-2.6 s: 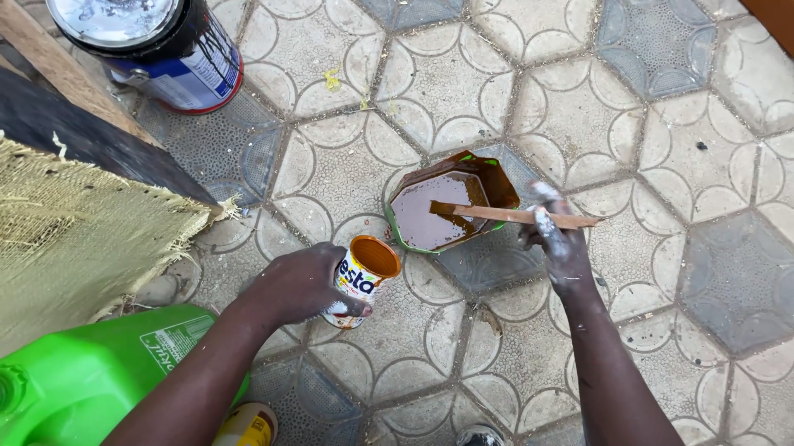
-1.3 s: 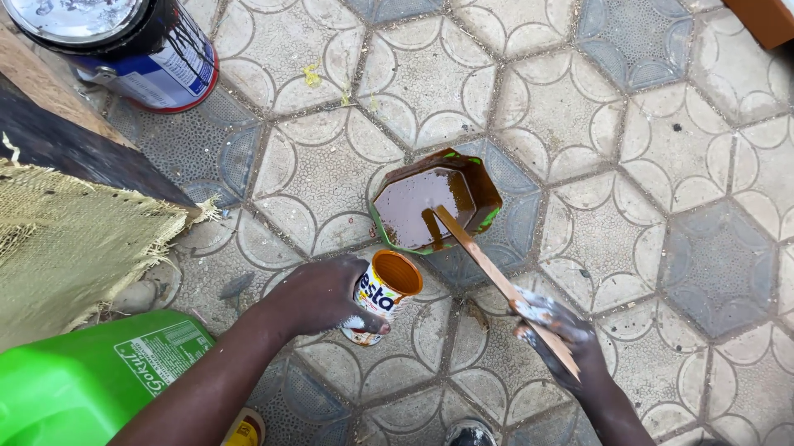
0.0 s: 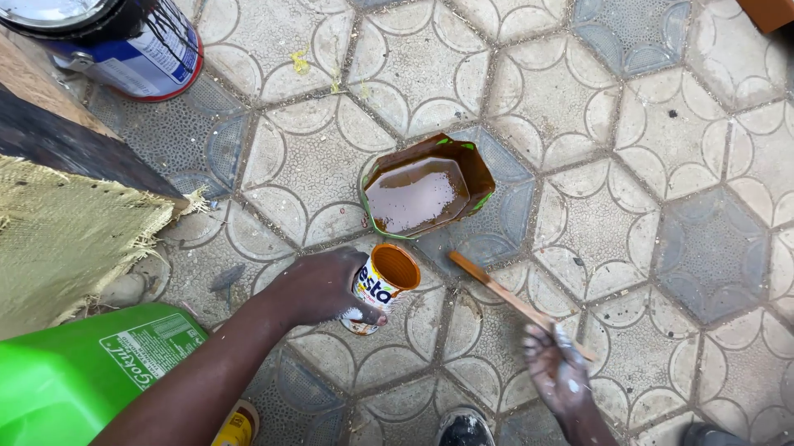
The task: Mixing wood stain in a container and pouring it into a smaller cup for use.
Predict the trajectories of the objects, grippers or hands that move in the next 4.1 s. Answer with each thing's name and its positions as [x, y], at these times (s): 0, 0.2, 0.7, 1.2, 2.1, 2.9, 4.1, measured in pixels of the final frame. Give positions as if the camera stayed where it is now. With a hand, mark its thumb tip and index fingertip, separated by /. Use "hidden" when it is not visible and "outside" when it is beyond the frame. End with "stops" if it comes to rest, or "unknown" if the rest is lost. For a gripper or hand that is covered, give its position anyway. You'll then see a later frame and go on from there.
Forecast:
small white and yellow Zesta tin: [378, 286] [374, 286] [365, 280] [345, 262] [356, 237] [393, 212] [403, 209]
cut-off green plastic container: [427, 187] [427, 187] [427, 187] [425, 179] [472, 163] [479, 157] [459, 171]
wooden stirring stick with stained tip: [521, 306] [484, 282] stops
left hand: [383, 321]/[359, 286] [381, 322]/[363, 275] [372, 313]/[358, 261] [353, 298]/[337, 246] [355, 274]/[340, 215] [398, 249]/[362, 180] [408, 245]/[379, 178]
right hand: [558, 333]/[547, 322] [497, 359]/[484, 368] [508, 203]/[500, 195] [489, 165]/[478, 164] [561, 152]/[547, 121] [642, 121]/[622, 51] [711, 124]/outside

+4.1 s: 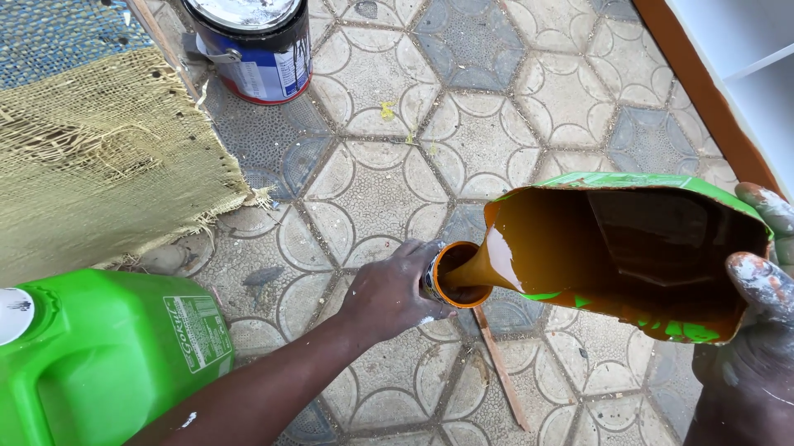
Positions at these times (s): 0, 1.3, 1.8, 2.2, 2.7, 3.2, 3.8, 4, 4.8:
small white and yellow Zesta tin: [454, 276] [424, 246] [409, 258] [408, 213] [419, 194] [450, 207] [465, 212] [466, 216] [459, 211]
cut-off green plastic container: [627, 254] [531, 236] [512, 248] stops
wooden stirring stick with stained tip: [498, 363] [498, 363] [498, 363] [499, 355] outside hidden hidden hidden outside
left hand: [454, 308]/[438, 245] [431, 281]/[409, 221] [415, 297]/[397, 233] [416, 262]/[390, 185] [445, 259]/[405, 180] [452, 268]/[431, 184] [471, 265]/[437, 189] [472, 269]/[439, 193] [468, 259]/[424, 182]
right hand: [740, 273]/[746, 193] [585, 248]/[561, 236] [517, 325]/[528, 346] [506, 386]/[507, 384] [706, 253]/[665, 217] outside/[793, 156] [598, 206]/[580, 247] [631, 179]/[597, 195] [613, 167]/[581, 175]

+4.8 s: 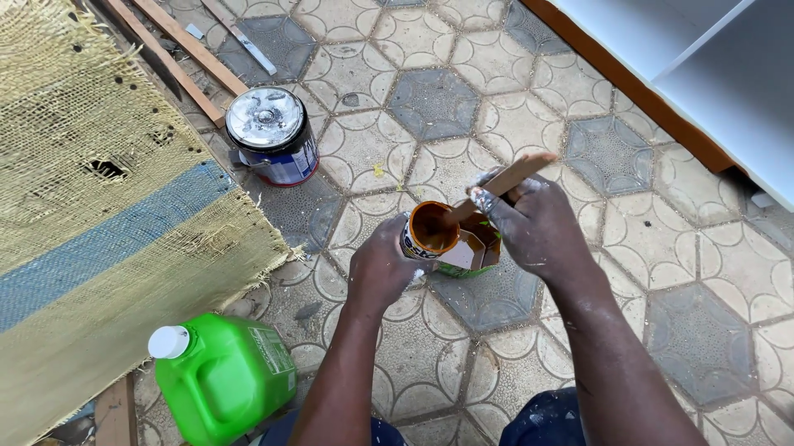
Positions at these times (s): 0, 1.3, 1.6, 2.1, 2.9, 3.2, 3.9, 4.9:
wooden stirring stick with stained tip: [494, 188] [501, 189] [480, 201] [470, 198] [480, 197] [483, 198] [484, 195] [499, 196]
right hand: [479, 194]/[474, 200] [479, 197]/[481, 201] [472, 218]/[457, 220] [452, 211]/[450, 224] [465, 210]/[453, 201] [466, 224]/[463, 201] [471, 203]/[467, 203] [482, 201]/[484, 221]

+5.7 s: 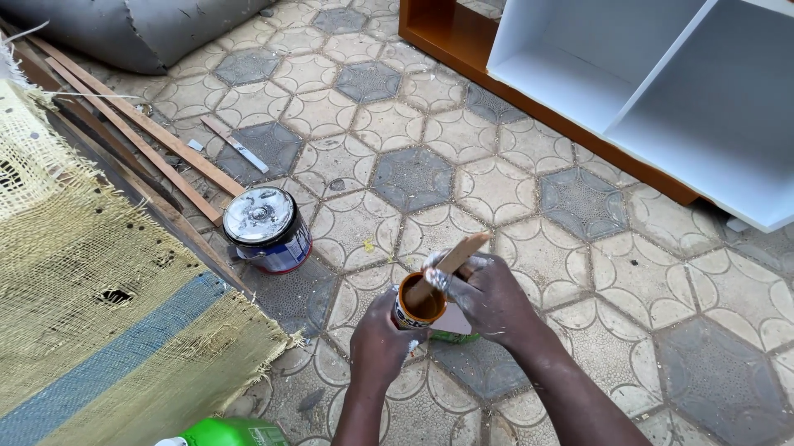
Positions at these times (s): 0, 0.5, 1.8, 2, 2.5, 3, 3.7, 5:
small white and yellow Zesta tin: [418, 304] [412, 307] [415, 306] [416, 307] [415, 310] [415, 309] [413, 305] [387, 320]
wooden stirring stick with stained tip: [447, 266] [443, 270] [450, 276] [456, 269] [447, 280] [446, 282] [446, 280] [496, 261]
left hand: [431, 336]/[404, 294] [425, 342]/[403, 301] [427, 340]/[395, 300] [429, 342]/[395, 299] [429, 342]/[398, 302] [430, 341]/[402, 303] [427, 337]/[399, 299] [392, 331]/[387, 313]
right hand: [432, 275]/[428, 274] [431, 278]/[429, 278] [441, 284]/[446, 292] [454, 279]/[453, 286] [440, 287]/[457, 310] [434, 291]/[443, 306] [435, 291]/[436, 294] [490, 261]/[493, 268]

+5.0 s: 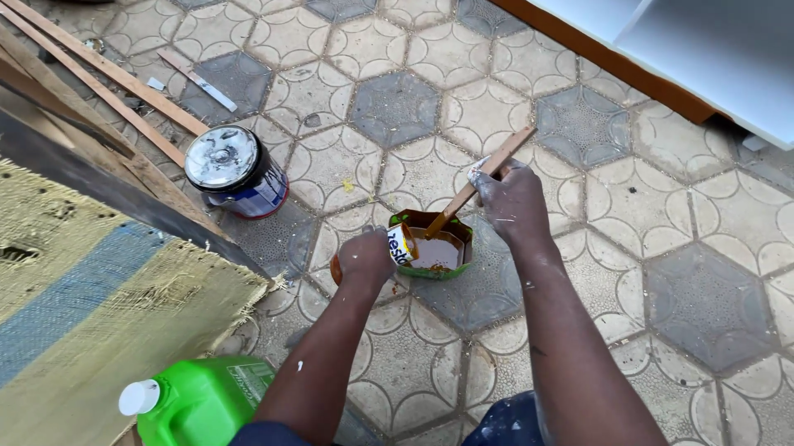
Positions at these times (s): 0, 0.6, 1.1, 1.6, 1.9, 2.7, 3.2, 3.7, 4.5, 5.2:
small white and yellow Zesta tin: [378, 251] [364, 217] [364, 220] [377, 227] [377, 229] [380, 233] [381, 228] [379, 232] [382, 223] [377, 223]
wooden stirring stick with stained tip: [479, 181] [479, 181] [487, 197] [509, 270] [475, 283] [472, 279] [465, 297] [482, 307] [514, 293] [517, 293]
left hand: [384, 262]/[379, 244] [387, 227]/[381, 214] [376, 223]/[373, 199] [407, 216]/[390, 202] [381, 231]/[402, 213] [380, 239]/[400, 214] [378, 234]/[402, 212] [375, 241]/[397, 213] [375, 231]/[406, 202] [372, 232]/[401, 200]
right hand: [471, 181]/[476, 189] [473, 182]/[474, 182] [487, 190]/[482, 201] [515, 262]/[504, 258] [473, 283]/[469, 285] [461, 282]/[464, 276] [458, 303]/[463, 296] [471, 319]/[476, 306] [520, 292]/[512, 287] [528, 293]/[516, 285]

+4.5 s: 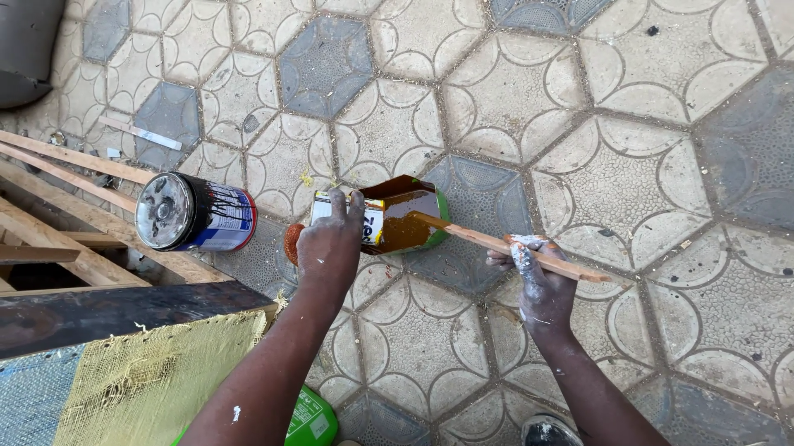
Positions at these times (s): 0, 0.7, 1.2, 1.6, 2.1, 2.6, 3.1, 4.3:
wooden stirring stick with stained tip: [509, 248] [515, 245] [515, 241] [510, 243] [513, 239] [551, 238] [497, 224] [494, 246]
right hand: [514, 245]/[507, 240] [527, 241]/[512, 234] [529, 235]/[512, 231] [522, 238]/[508, 234] [523, 240]/[515, 229] [577, 248]/[566, 231] [526, 214]/[508, 225] [511, 251]/[498, 232]

